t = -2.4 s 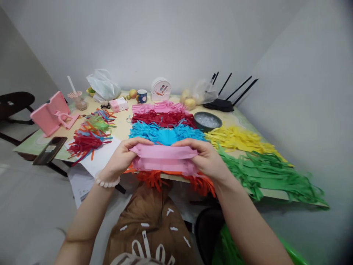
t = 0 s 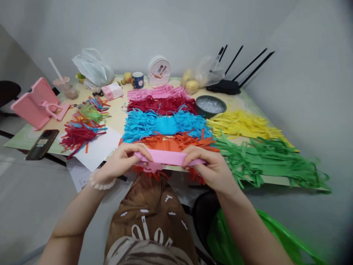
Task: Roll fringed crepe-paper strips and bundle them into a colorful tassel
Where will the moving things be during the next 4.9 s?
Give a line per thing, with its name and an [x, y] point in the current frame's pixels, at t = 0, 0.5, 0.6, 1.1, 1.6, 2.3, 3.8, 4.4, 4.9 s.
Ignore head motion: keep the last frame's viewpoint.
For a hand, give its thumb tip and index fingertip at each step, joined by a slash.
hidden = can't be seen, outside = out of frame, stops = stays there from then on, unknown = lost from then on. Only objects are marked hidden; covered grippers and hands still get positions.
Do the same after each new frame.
pink fringed crepe-paper strip: [167, 158] [165, 155] [165, 156] [166, 155] [163, 155] [164, 155] [170, 163] [170, 138] [171, 156]
left hand: [146, 158]/[150, 163] [152, 157]/[151, 150] [151, 156]/[151, 152] [149, 154]/[152, 156] [150, 156]/[151, 152] [150, 158]/[153, 157] [163, 160]/[173, 158] [163, 137]/[167, 136] [172, 144]/[169, 148]
right hand: [189, 162]/[183, 168] [178, 158]/[176, 151] [178, 157]/[177, 155] [182, 157]/[178, 158] [177, 157]/[174, 154] [176, 157]/[174, 157] [172, 163]/[170, 166] [207, 98]/[200, 103] [207, 93]/[208, 95]

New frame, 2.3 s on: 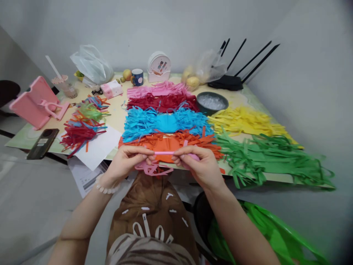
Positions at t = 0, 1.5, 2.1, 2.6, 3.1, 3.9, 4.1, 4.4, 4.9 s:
pink fringed crepe-paper strip: [164, 153] [169, 163] [167, 141] [169, 159] [164, 156] [153, 175] [154, 175] [153, 173] [133, 180]
left hand: [150, 157]/[153, 155] [163, 159]/[173, 156] [163, 135]/[167, 134] [172, 142]/[170, 146] [168, 141]/[170, 142] [151, 160]/[157, 153] [148, 160]/[153, 154] [148, 161]/[148, 159] [122, 167]/[127, 172]
right hand: [177, 155]/[174, 155] [173, 162]/[170, 164] [208, 94]/[201, 99] [208, 90]/[209, 91] [169, 143]/[166, 146] [154, 155]/[155, 157] [151, 159]/[152, 159] [152, 158]/[152, 159] [118, 165]/[121, 171]

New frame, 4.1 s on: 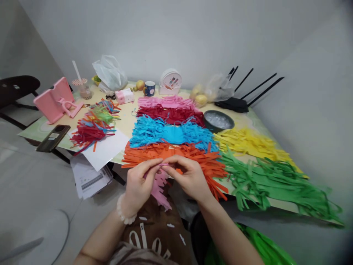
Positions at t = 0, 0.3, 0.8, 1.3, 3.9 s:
pink fringed crepe-paper strip: [160, 183] [159, 180] [139, 184] [94, 140] [94, 140]
left hand: [158, 167]/[163, 161] [158, 167]/[158, 165] [132, 169]/[135, 176] unknown
right hand: [163, 166]/[163, 166] [163, 165]/[163, 166] [129, 167]/[131, 173] [108, 140]/[108, 142] [282, 182]/[271, 179]

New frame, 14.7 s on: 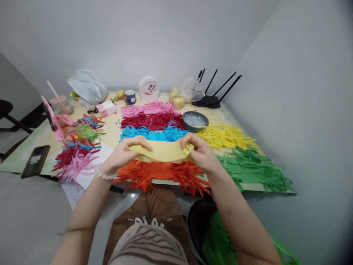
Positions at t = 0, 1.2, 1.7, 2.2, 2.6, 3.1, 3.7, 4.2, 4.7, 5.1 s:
yellow fringed crepe-paper strip: [164, 151] [156, 149] [157, 150] [160, 155] [159, 155] [160, 155] [160, 155] [159, 155] [156, 160] [161, 163]
left hand: [142, 154]/[151, 154] [149, 152]/[134, 155] [151, 154]/[140, 154] [141, 154]/[144, 158] [148, 155]/[138, 160] [147, 153]/[148, 152] [148, 157]/[150, 153] [147, 155]/[149, 154] [145, 157]/[149, 159] [156, 163]/[156, 166]
right hand: [184, 153]/[183, 151] [164, 150]/[174, 152] [166, 149]/[175, 152] [176, 159]/[175, 162] [172, 157]/[174, 160] [175, 156]/[172, 154] [174, 157]/[169, 153] [173, 157]/[170, 155] [175, 163]/[167, 167] [176, 167]/[166, 168]

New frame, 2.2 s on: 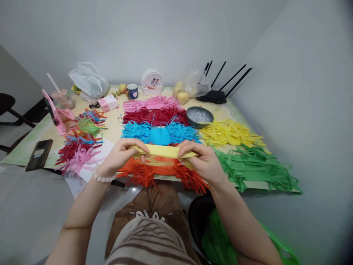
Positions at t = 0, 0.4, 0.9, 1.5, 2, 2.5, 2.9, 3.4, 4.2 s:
yellow fringed crepe-paper strip: [163, 151] [162, 151] [163, 151] [163, 151] [162, 151] [159, 156] [164, 159] [161, 155] [138, 150]
left hand: [143, 150]/[147, 154] [150, 151]/[141, 156] [150, 149]/[150, 148] [151, 153]/[153, 148] [149, 151]/[152, 150] [148, 153]/[151, 155] [159, 159]/[159, 162] [154, 154]/[163, 152] [125, 136]/[133, 133]
right hand: [180, 155]/[178, 158] [176, 153]/[178, 156] [178, 153]/[176, 151] [177, 153]/[172, 149] [176, 154]/[173, 151] [178, 160]/[170, 163] [180, 164]/[169, 164] [162, 159]/[161, 160] [198, 104]/[199, 105]

